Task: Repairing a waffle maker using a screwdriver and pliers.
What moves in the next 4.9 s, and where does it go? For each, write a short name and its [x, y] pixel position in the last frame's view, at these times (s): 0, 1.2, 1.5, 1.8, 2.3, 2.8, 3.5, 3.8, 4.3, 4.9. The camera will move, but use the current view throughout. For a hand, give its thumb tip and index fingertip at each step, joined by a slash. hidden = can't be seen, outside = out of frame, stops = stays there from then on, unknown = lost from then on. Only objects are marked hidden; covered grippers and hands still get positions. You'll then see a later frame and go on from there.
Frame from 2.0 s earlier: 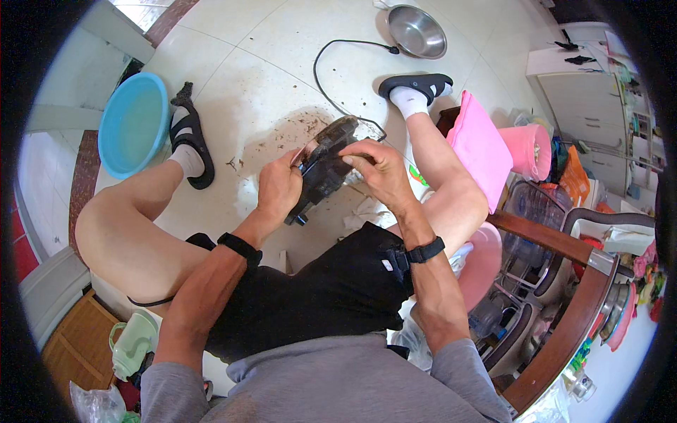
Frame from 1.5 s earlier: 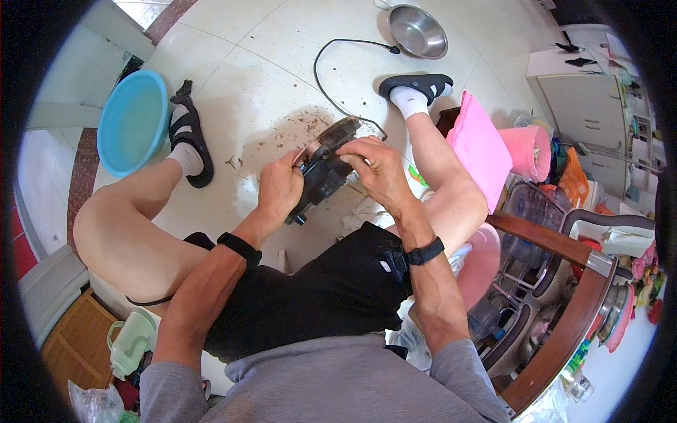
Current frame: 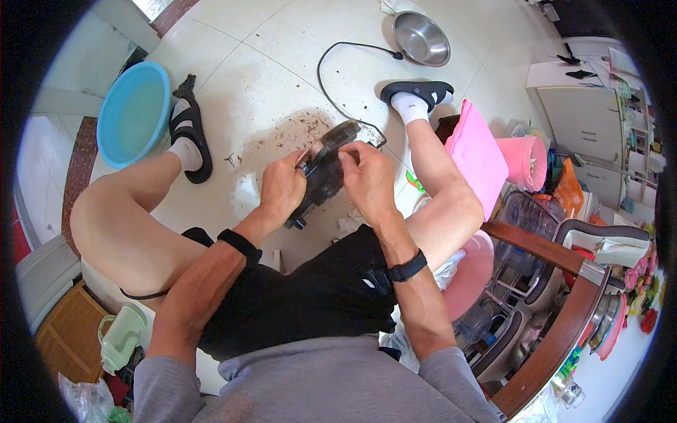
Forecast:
flat dark metal scraper blade: [338, 154] [353, 150] [340, 159] [338, 165] [357, 165] [370, 181] [368, 174] [353, 166] [346, 170] [340, 176]
left hand: [296, 169]/[307, 152] [295, 166]/[305, 149] [299, 170]/[308, 154] [301, 172]/[312, 154] [294, 168]/[308, 152] [277, 177]/[287, 157] [281, 191]/[292, 167] [282, 191]/[294, 167] [280, 191]/[293, 168] [283, 185]/[295, 164]
right hand: [342, 154]/[343, 151] [354, 152]/[351, 147] [352, 162]/[348, 156] [349, 166]/[345, 164] [348, 170]/[346, 165] [372, 181]/[372, 176] [366, 171]/[365, 167] [357, 170]/[356, 164] [353, 175]/[350, 173] [340, 181]/[337, 179]

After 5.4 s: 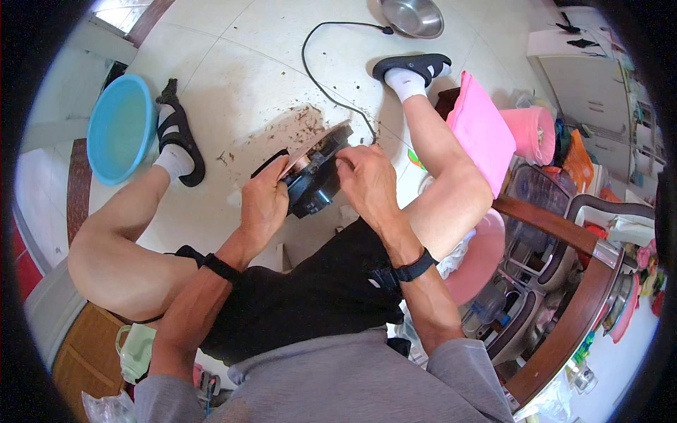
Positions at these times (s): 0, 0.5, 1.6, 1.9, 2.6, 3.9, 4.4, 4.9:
black and pink electric waffle maker: [312, 173] [314, 173] [321, 169] [322, 170] [329, 170] stops
flat dark metal scraper blade: [334, 158] hidden [362, 155] [348, 161] [333, 203] hidden hidden hidden
left hand: [276, 183]/[286, 159] [279, 181]/[289, 157] [290, 184]/[296, 158] [297, 191]/[302, 161] [305, 194]/[308, 163] [315, 203]/[317, 169] stops
right hand: [342, 162]/[340, 160] [325, 192]/[327, 192] [361, 158]/[362, 152] [351, 165]/[354, 162] [336, 214]/[336, 200] [354, 197]/[357, 190] [357, 203]/[362, 189] [345, 221]/[350, 203]

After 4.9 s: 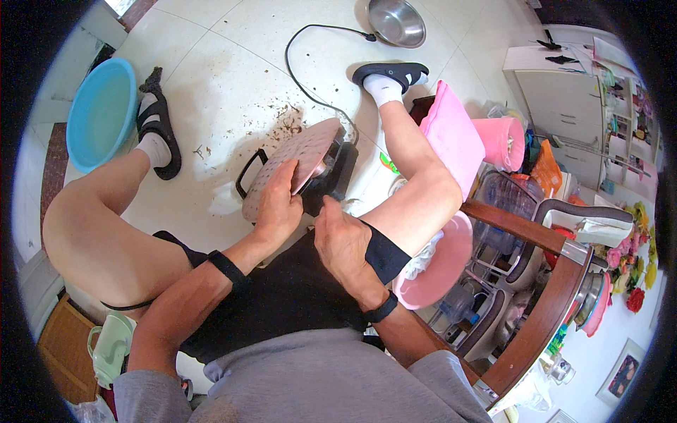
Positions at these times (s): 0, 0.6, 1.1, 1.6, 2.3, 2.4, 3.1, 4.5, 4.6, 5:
black and pink electric waffle maker: [311, 169] [309, 163] [297, 168] [279, 167] [267, 172] [266, 172] [271, 195] [255, 190] stops
flat dark metal scraper blade: hidden hidden [364, 172] [362, 150] [318, 158] [316, 158] [313, 185] [295, 189] stops
left hand: [291, 195]/[294, 162] [285, 186]/[291, 155] [262, 187]/[273, 155] [235, 190]/[252, 159] [224, 190]/[239, 167] [223, 190]/[237, 168] [227, 224]/[234, 196] [229, 181]/[233, 171] stops
right hand: [322, 216]/[328, 199] [304, 239]/[301, 219] [365, 183]/[370, 167] [350, 154]/[351, 142] [320, 155]/[321, 154] [319, 156]/[320, 155] [305, 186]/[313, 182] [284, 182]/[293, 182] stops

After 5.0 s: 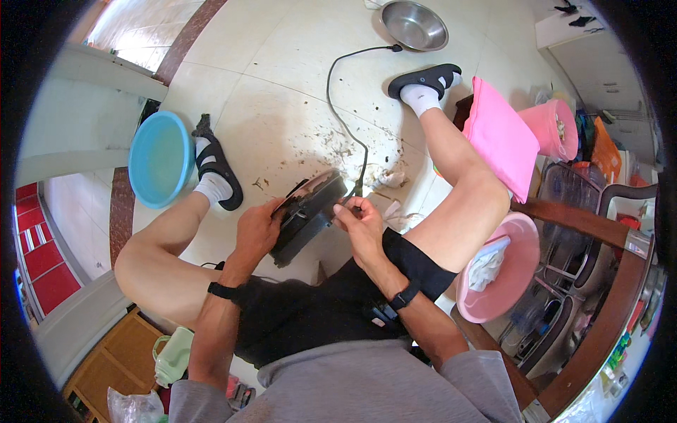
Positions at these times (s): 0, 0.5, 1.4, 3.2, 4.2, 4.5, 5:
black and pink electric waffle maker: [307, 216] [306, 210] [319, 201] [316, 198] [319, 198] [317, 197] [306, 190]
flat dark metal scraper blade: [346, 209] [339, 206] [404, 181] [332, 170] [366, 158] [368, 154] [378, 154]
left hand: [281, 210]/[284, 201] [274, 211]/[279, 199] [284, 200]/[292, 185] [286, 193]/[294, 180] [286, 192]/[293, 179] [281, 190]/[287, 178] [268, 187]/[272, 178]
right hand: [336, 205]/[344, 203] [333, 203]/[335, 199] [408, 197]/[407, 182] [344, 166]/[346, 174] [371, 170]/[374, 176] [372, 166]/[376, 172] [386, 164]/[382, 170]

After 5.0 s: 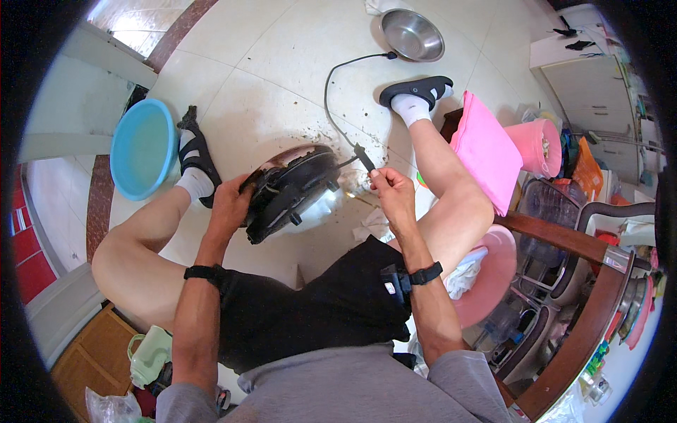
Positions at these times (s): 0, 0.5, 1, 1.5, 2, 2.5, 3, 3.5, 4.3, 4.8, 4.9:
flat dark metal scraper blade: [365, 160] [346, 165] [318, 168] [324, 167] [348, 162] [345, 160] [349, 138] [356, 165] [335, 179] [336, 176] [345, 170]
left hand: [252, 185]/[256, 176] [251, 192]/[256, 181] [252, 196]/[258, 183] [254, 196]/[260, 183] [251, 194]/[257, 182] [248, 195]/[254, 184] [245, 193]/[250, 184] [246, 191]/[251, 183] [247, 186]/[249, 186] stops
right hand: [373, 171]/[368, 176] [357, 170]/[358, 172] [333, 175]/[336, 175] [336, 170]/[340, 177] [361, 164]/[362, 167] [356, 162]/[359, 165] [356, 150]/[356, 157] [361, 177]/[361, 186] [335, 189]/[332, 198] [343, 183]/[340, 189] [344, 183]/[341, 189]

